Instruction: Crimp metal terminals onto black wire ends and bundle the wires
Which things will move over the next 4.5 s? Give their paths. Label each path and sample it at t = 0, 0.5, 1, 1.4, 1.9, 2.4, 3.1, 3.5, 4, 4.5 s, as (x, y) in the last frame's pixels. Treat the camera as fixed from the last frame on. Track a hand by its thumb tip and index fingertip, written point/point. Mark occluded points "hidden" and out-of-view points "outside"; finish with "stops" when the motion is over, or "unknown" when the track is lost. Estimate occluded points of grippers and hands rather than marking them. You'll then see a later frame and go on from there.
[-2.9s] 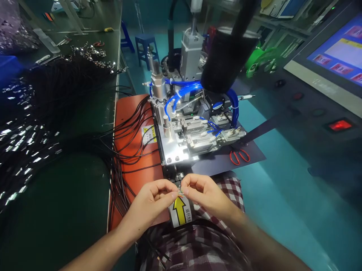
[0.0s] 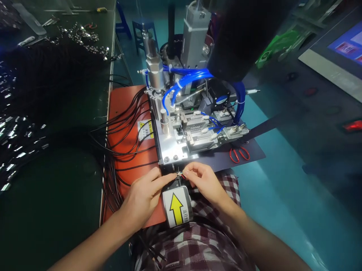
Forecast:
black cable with stripped wire ends: (179, 175) (179, 174) (179, 174) (179, 174) (179, 174) (179, 174) (179, 174) (180, 174) (179, 174) (181, 188)
left hand: (162, 182)/(176, 175) (161, 183)/(175, 174) (161, 182)/(176, 174) (161, 182)/(176, 174) (162, 182)/(176, 175) (162, 182)/(176, 174) (162, 182)/(177, 175) (163, 183)/(177, 175) (162, 183)/(178, 174) (180, 192)/(184, 187)
right hand: (182, 170)/(186, 176) (182, 171)/(186, 176) (182, 172)/(186, 177) (182, 172)/(186, 177) (181, 172)/(187, 179) (182, 173)/(186, 178) (185, 176)/(185, 177) (184, 175)/(186, 178) (184, 175)/(186, 177) (185, 188)/(188, 190)

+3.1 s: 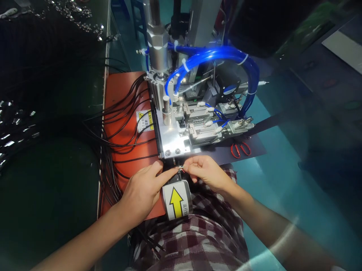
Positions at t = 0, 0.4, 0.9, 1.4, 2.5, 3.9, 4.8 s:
black cable with stripped wire ends: (180, 168) (180, 168) (180, 168) (182, 183) (176, 184) stops
left hand: (162, 176)/(177, 169) (162, 177)/(178, 169) (162, 177)/(178, 168) (181, 187)/(185, 182) (178, 183)/(176, 189) stops
right hand: (186, 170)/(185, 171) (185, 169)/(187, 173) (185, 169)/(186, 172) (186, 183)/(190, 185) (180, 185)/(182, 188) (178, 184)/(182, 187) (179, 181)/(182, 187)

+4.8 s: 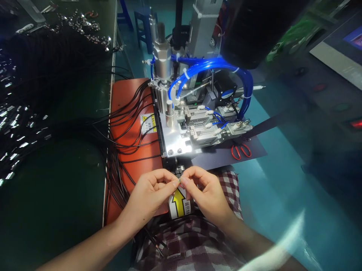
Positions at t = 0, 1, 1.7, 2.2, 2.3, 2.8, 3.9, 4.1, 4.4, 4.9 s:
black cable with stripped wire ends: (179, 180) (181, 168) (182, 168) (181, 167) (181, 167) (181, 168) stops
left hand: (183, 181)/(179, 187) (169, 176)/(179, 169) (170, 176)/(179, 169) (172, 176)/(180, 169) (172, 176)/(180, 169) (171, 176)/(179, 170) (169, 174)/(179, 170) (170, 174)/(178, 169) (170, 177)/(177, 170) (166, 174)/(178, 170)
right hand: (181, 178)/(184, 184) (186, 163)/(190, 170) (186, 163)/(189, 170) (185, 163)/(189, 170) (186, 164)/(189, 170) (186, 164)/(188, 169) (185, 163)/(188, 171) (184, 163)/(188, 170) (184, 163)/(187, 170) (182, 163)/(184, 167)

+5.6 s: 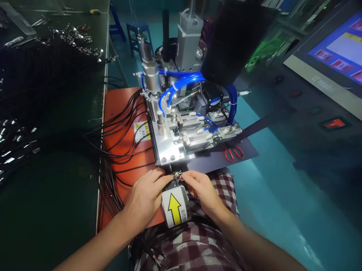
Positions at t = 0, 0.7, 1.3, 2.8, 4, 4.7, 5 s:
black cable with stripped wire ends: (175, 176) (176, 175) (176, 175) (137, 166) stops
black cable with stripped wire ends: hidden hidden hidden hidden (123, 204) (182, 189) (180, 187)
left hand: (163, 182)/(175, 178) (160, 186)/(172, 176) (161, 187)/(173, 177) (148, 200)/(151, 181) (109, 201)/(126, 195) (178, 195)/(183, 198) (176, 191)/(180, 195)
right hand: (181, 174)/(181, 181) (182, 168)/(183, 177) (179, 167)/(181, 176) (196, 168)/(191, 174) (199, 181)/(195, 189) (195, 187)/(190, 186) (187, 181)/(185, 188)

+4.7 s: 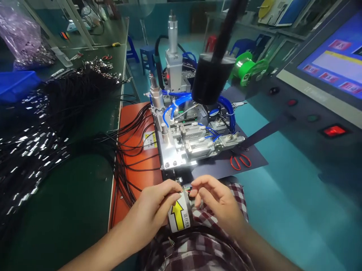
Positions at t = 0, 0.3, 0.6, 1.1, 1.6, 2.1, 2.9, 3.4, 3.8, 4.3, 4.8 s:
black cable with stripped wire ends: (184, 190) (182, 189) (180, 188) (181, 189) (178, 189) (179, 187) (179, 185) (180, 192) (180, 189) (178, 186) (180, 180)
left hand: (180, 195)/(185, 199) (179, 192)/(183, 197) (178, 192)/(180, 197) (181, 184)/(180, 189) (178, 181)/(181, 185) (178, 182)/(178, 185) (179, 185)/(178, 189) (182, 191)/(179, 196) (181, 189)/(178, 194) (177, 187)/(178, 188) (168, 186)/(179, 182)
right hand: (195, 189)/(192, 188) (188, 183)/(187, 190) (182, 187)/(185, 195) (181, 192)/(185, 201) (180, 190)/(182, 199) (181, 190)/(184, 198) (182, 184)/(183, 188) (180, 186)/(183, 193) (184, 183)/(182, 188) (183, 183)/(185, 189) (183, 175)/(186, 181)

